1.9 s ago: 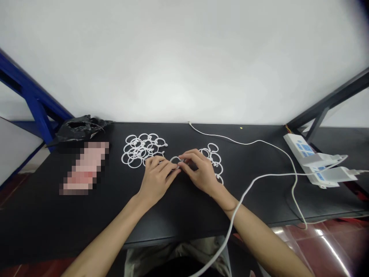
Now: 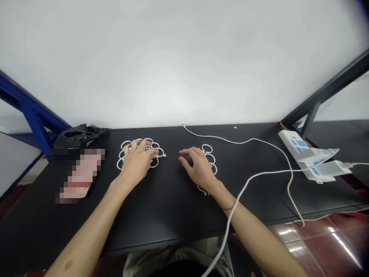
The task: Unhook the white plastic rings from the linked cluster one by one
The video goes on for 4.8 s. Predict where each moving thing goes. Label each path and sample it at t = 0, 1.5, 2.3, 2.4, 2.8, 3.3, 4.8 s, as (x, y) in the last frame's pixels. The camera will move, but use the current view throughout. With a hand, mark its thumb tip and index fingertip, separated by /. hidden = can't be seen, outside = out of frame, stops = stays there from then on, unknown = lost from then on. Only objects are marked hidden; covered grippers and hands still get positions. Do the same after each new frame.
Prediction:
white plastic ring: hidden hidden hidden hidden (197, 153) (174, 158) (171, 169)
left hand: (153, 153)/(157, 155) (178, 175)/(181, 175) (178, 176)/(181, 176) (178, 175)/(181, 176) (178, 175)/(181, 176) (167, 164)/(166, 154) (177, 173)/(175, 160)
right hand: (181, 157)/(179, 154) (192, 152)/(192, 147) (194, 153)/(192, 151) (195, 152)/(192, 151) (196, 152)/(193, 149) (177, 163)/(172, 153) (175, 167)/(172, 167)

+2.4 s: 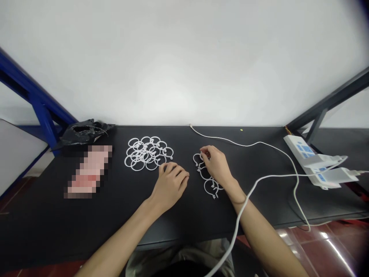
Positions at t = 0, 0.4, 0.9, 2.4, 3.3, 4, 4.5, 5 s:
white plastic ring: hidden (205, 155) (185, 159) (181, 169) (136, 147) (131, 146) (127, 146) hidden
left hand: (187, 176)/(189, 177) (186, 176)/(189, 177) (177, 164)/(176, 154) (186, 174)/(185, 161) (144, 143)/(141, 138) (135, 142)/(133, 138) (128, 139)/(131, 139) (122, 140)/(128, 139)
right hand: (203, 153)/(200, 152) (204, 154)/(201, 150) (187, 164)/(183, 154) (185, 167)/(183, 167) (203, 151)/(208, 148) (201, 155)/(203, 151) (202, 153)/(202, 151) (205, 148)/(203, 147)

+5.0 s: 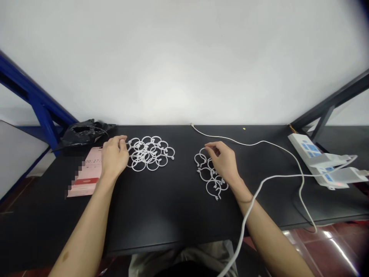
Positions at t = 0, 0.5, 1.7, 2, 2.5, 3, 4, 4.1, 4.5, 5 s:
white plastic ring: (205, 153) (203, 155) (187, 163) (185, 162) (178, 164) (124, 156) (121, 157) (120, 157) stops
white plastic ring: (199, 158) (199, 158) (199, 158) (199, 158) (199, 158) (199, 158) (199, 158) (199, 158) (200, 159) (188, 165)
left hand: (123, 140)/(128, 139) (126, 143)/(131, 141) (183, 168)/(183, 168) (185, 170)/(184, 168) (181, 171)/(178, 155) (132, 152)/(123, 151) (122, 151)/(122, 151) (121, 151)/(121, 151) (118, 149)/(120, 148) (156, 165)/(164, 157)
right hand: (207, 147)/(205, 147) (200, 151)/(198, 151) (189, 163)/(186, 156) (189, 164)/(186, 163) (190, 164)/(187, 154) (195, 157)/(192, 158) (212, 144)/(208, 146) (211, 143)/(208, 146) (202, 154)/(205, 153) (193, 158)/(193, 159)

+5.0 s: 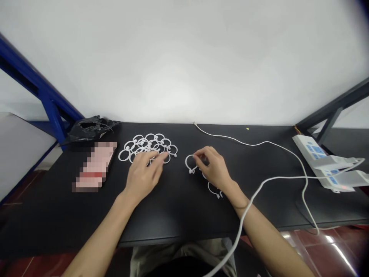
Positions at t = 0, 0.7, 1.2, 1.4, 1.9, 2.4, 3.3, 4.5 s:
white plastic ring: (191, 162) (180, 166) (180, 170) (181, 171) (160, 162) (128, 158) hidden hidden
white plastic ring: (207, 172) (207, 172) (207, 172) (207, 172) (207, 172) (207, 172) (207, 172) (196, 164)
left hand: (159, 162)/(167, 154) (178, 172)/(178, 173) (183, 177)/(179, 169) (183, 180)/(181, 163) (163, 165)/(163, 155) (136, 152)/(127, 152) (128, 152)/(129, 151) (152, 159)/(154, 158)
right hand: (195, 156)/(195, 157) (183, 172)/(183, 162) (185, 169)/(184, 171) (186, 169)/(183, 172) (185, 169)/(184, 157) (204, 149)/(204, 141) (203, 151)/(203, 148) (196, 160)/(197, 161)

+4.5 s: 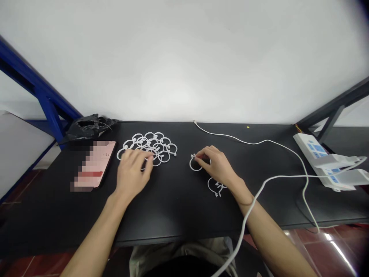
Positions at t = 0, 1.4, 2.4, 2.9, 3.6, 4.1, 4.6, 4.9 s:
white plastic ring: (196, 163) (177, 172) (134, 162) hidden hidden hidden (136, 163) (136, 163)
white plastic ring: hidden (215, 162) (215, 162) (215, 162) (203, 154) (195, 149) stops
white plastic ring: (214, 185) (214, 185) (214, 185) (214, 185) (208, 173) (198, 168) stops
left hand: (152, 159)/(154, 157) (182, 176)/(180, 165) (143, 159)/(132, 154) (154, 165)/(153, 153) (154, 165)/(152, 154) (156, 165)/(155, 154) (172, 174)/(174, 169) (180, 173)/(184, 165)
right hand: (196, 159)/(198, 160) (183, 171)/(181, 169) (200, 152)/(197, 150) (207, 166)/(207, 154) (201, 172)/(203, 154) (194, 152)/(192, 147) (196, 158)/(199, 150) (193, 163)/(191, 151)

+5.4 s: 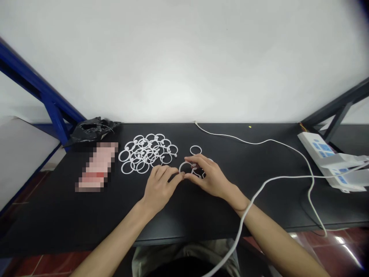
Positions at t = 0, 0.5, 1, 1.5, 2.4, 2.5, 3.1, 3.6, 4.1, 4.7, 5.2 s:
white plastic ring: (186, 169) (185, 170) (182, 174) (158, 158) hidden hidden hidden hidden hidden hidden hidden
white plastic ring: (196, 150) (196, 150) (196, 150) (196, 150) (196, 151) (196, 152) (189, 158) (190, 160) (191, 164) (156, 149) hidden
left hand: (179, 175)/(184, 174) (181, 174)/(184, 174) (187, 179)/(184, 164) (163, 159)/(161, 146) (189, 161)/(193, 158) (189, 161)/(193, 158) (193, 163)/(193, 148) (195, 165)/(194, 151) (199, 170)/(196, 156) (161, 146)/(156, 140) (159, 142)/(153, 137)
right hand: (186, 176)/(184, 160) (190, 166)/(190, 168) (186, 174)/(184, 173) (198, 156)/(196, 151) (196, 157)/(198, 153) (194, 158)/(198, 157) (198, 163)/(191, 159) (200, 160)/(194, 159) (200, 158)/(199, 164) (204, 151)/(202, 148) (204, 151)/(203, 149)

